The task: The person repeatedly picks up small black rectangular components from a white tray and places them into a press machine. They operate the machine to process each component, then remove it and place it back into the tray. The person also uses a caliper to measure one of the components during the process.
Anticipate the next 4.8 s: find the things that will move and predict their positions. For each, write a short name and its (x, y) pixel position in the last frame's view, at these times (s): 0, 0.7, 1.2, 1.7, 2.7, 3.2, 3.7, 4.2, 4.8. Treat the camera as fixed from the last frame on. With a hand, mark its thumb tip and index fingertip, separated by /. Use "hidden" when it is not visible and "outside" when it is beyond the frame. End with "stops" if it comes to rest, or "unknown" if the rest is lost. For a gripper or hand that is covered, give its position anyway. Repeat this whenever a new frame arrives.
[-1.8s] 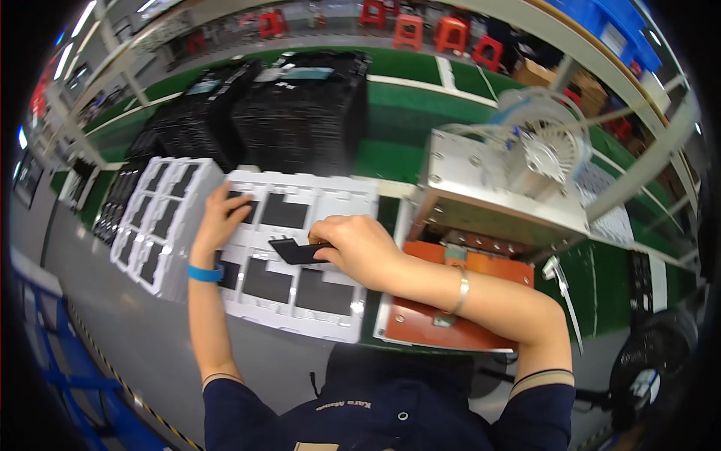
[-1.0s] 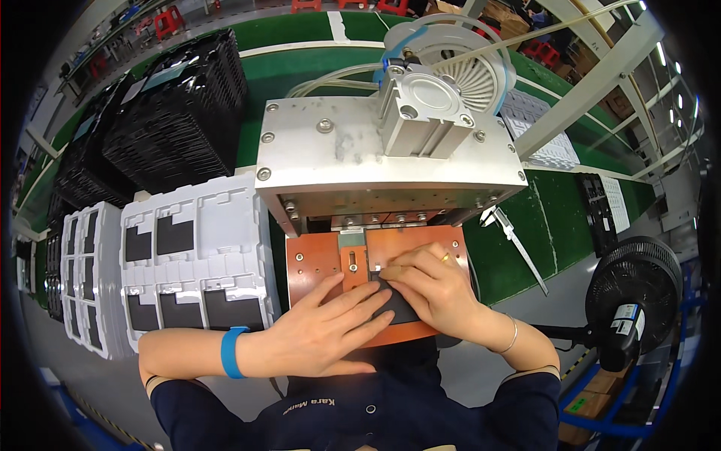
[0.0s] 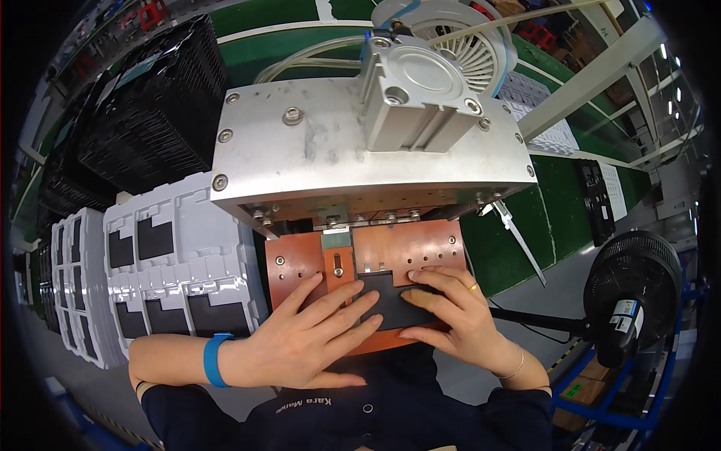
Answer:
black rectangular component: (392, 302) (386, 269) (388, 280) (392, 269) (202, 225) stops
black rectangular component: (155, 240) (155, 240) (155, 240) (155, 240) (155, 240) (155, 240) (134, 229) (424, 277) (386, 300)
black rectangular component: (167, 319) (167, 319) (167, 319) (167, 319) (167, 319) (167, 319) (174, 321) (225, 263) (210, 262)
left hand: (362, 382)/(374, 319) (358, 358)/(365, 297) (358, 356)/(364, 301) (353, 339)/(367, 294) (167, 242)/(157, 234) (189, 298)/(178, 304) (173, 296)/(161, 310) (223, 214)/(215, 220) (361, 372)/(375, 320)
right hand: (406, 330)/(409, 295) (399, 295)/(403, 266) (400, 299)/(405, 272) (403, 296)/(404, 269) (317, 322)/(310, 303) (171, 249)/(172, 215) (154, 224)/(140, 205) (436, 284)/(434, 265) (395, 285)/(380, 263)

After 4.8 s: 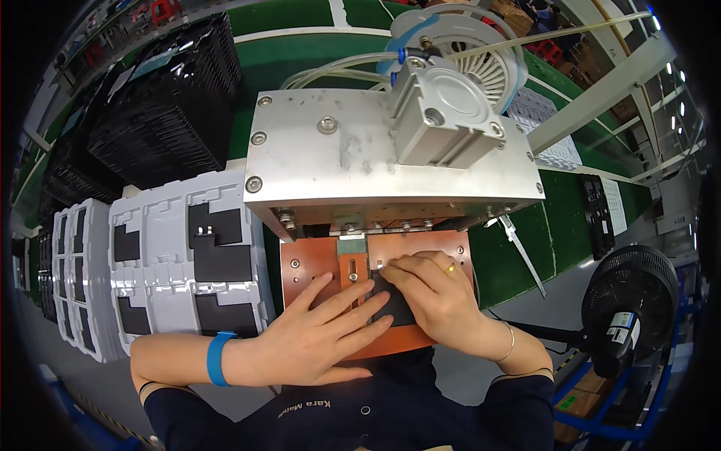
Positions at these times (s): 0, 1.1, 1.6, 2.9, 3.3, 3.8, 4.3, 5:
black rectangular component: (394, 304) (393, 274) (391, 274) (398, 276) (451, 276) (418, 302) (245, 308) (163, 237)
black rectangular component: (222, 260) (222, 260) (222, 260) (222, 260) (222, 260) (222, 260) (222, 260) (219, 245)
left hand: (367, 375)/(383, 324) (357, 353)/(370, 298) (363, 355)/(375, 303) (360, 344)/(376, 289) (354, 329)/(363, 298) (413, 311)/(390, 326) (221, 319)/(221, 323) (154, 248)/(140, 232)
right hand: (404, 290)/(391, 268) (403, 302)/(407, 273) (404, 302)/(406, 273) (408, 302)/(408, 275) (456, 284)/(472, 260) (436, 302)/(447, 285) (433, 256)/(444, 225) (235, 276)/(239, 230)

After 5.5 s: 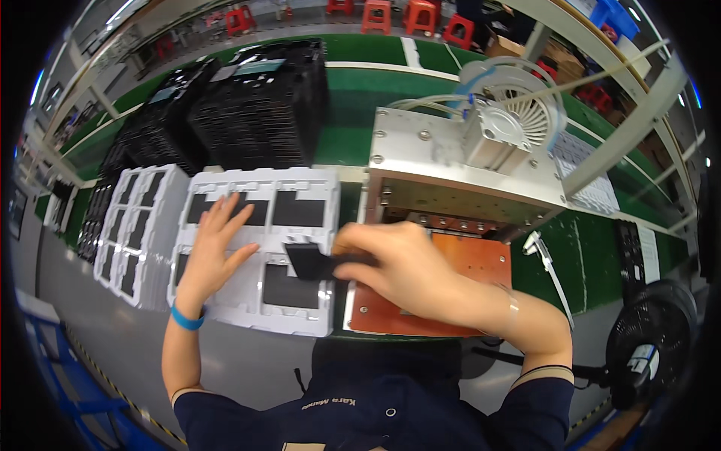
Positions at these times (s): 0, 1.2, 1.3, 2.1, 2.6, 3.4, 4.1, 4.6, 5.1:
black rectangular component: (315, 263) (445, 303) (446, 304) (449, 270) (447, 282) (445, 287) (474, 279) (229, 267) (236, 280)
black rectangular component: (182, 269) (182, 269) (182, 269) (182, 269) (182, 269) (182, 269) (182, 269) (182, 269) (205, 277)
left hand: (255, 248)/(249, 209) (408, 361)/(428, 318) (408, 361)/(428, 317) (411, 339)/(430, 293) (412, 341)/(429, 299) (411, 343)/(429, 301) (424, 289)/(429, 256) (215, 269)/(215, 258) (203, 250)/(199, 253)
right hand: (343, 272)/(341, 248) (454, 291)/(444, 265) (451, 292)/(440, 269) (455, 296)/(462, 272) (454, 302)/(462, 277) (453, 302)/(462, 278) (478, 294)/(492, 273) (323, 299)/(323, 272) (304, 299)/(309, 274)

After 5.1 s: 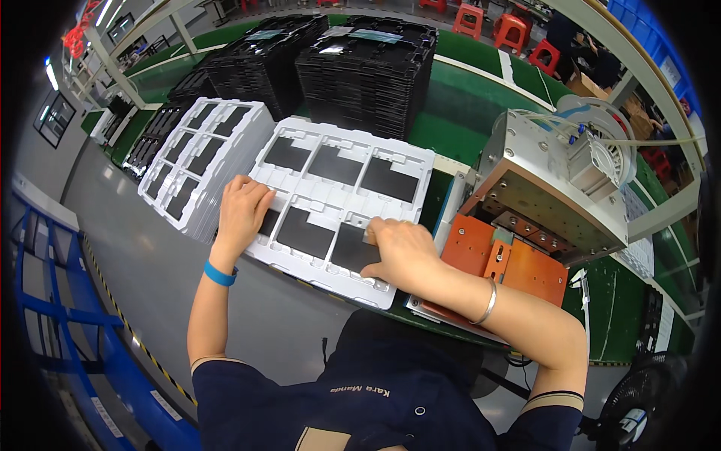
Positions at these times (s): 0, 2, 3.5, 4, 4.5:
black rectangular component: (355, 249) (513, 298) (514, 276) (514, 276) (534, 281)
black rectangular component: (266, 221) (358, 196) stops
left hand: (272, 194)/(266, 196) (452, 355)/(489, 315) (465, 339)/(492, 296) (466, 337)/(491, 296) (483, 309)/(505, 278)
right hand: (366, 269)/(378, 246) (509, 300)/(520, 277) (508, 307)/(522, 285) (507, 306)/(521, 287) (528, 301)/(540, 282)

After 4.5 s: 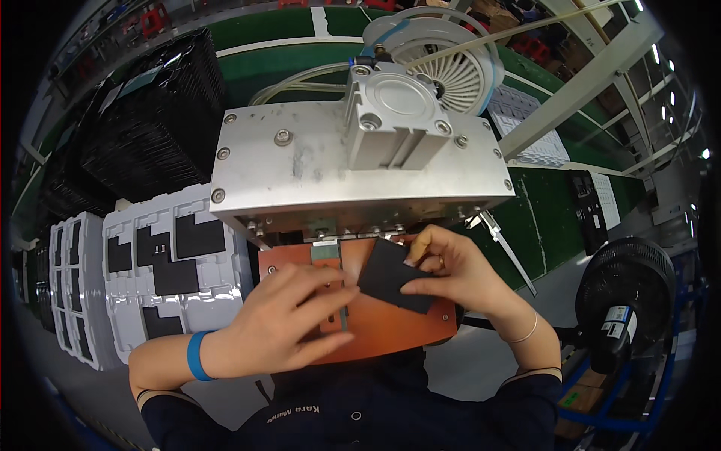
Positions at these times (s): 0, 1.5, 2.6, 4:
black rectangular component: (395, 277) (399, 338) (294, 388) (130, 323)
left hand: (345, 336)/(352, 294) (392, 328)/(368, 347) (266, 384)/(268, 388) (153, 333)/(140, 309)
right hand: (406, 293)/(412, 265) (422, 232)/(422, 226) (428, 254)/(421, 240) (193, 276)/(182, 251)

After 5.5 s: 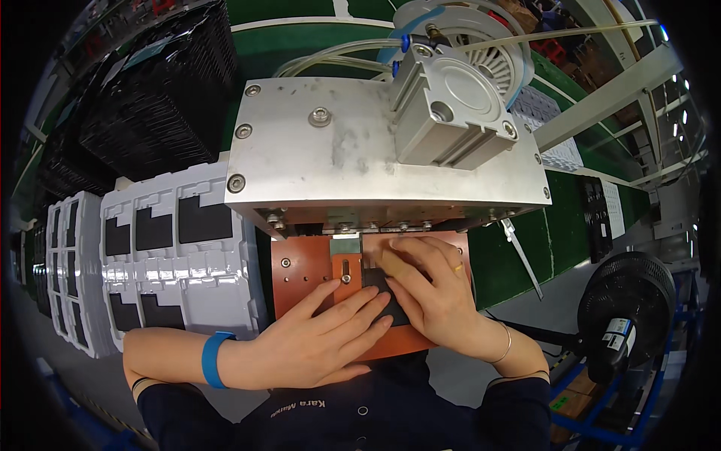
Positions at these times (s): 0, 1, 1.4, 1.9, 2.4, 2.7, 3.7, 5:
black rectangular component: (390, 300) (392, 264) (391, 274) (389, 282) (391, 285) (395, 288) (394, 290) (201, 319)
left hand: (366, 371)/(381, 321) (362, 354)/(374, 296) (361, 357)/(372, 305) (358, 360)/(372, 306) (357, 360)/(372, 308) (361, 357)/(377, 299) (357, 357)/(372, 305) (185, 300)/(181, 314)
right hand: (396, 283)/(384, 257) (400, 299)/(408, 273) (400, 307)/(409, 282) (399, 310)/(411, 283) (399, 308)/(412, 284) (399, 308)/(411, 285) (400, 306)/(410, 286) (390, 309)/(399, 288)

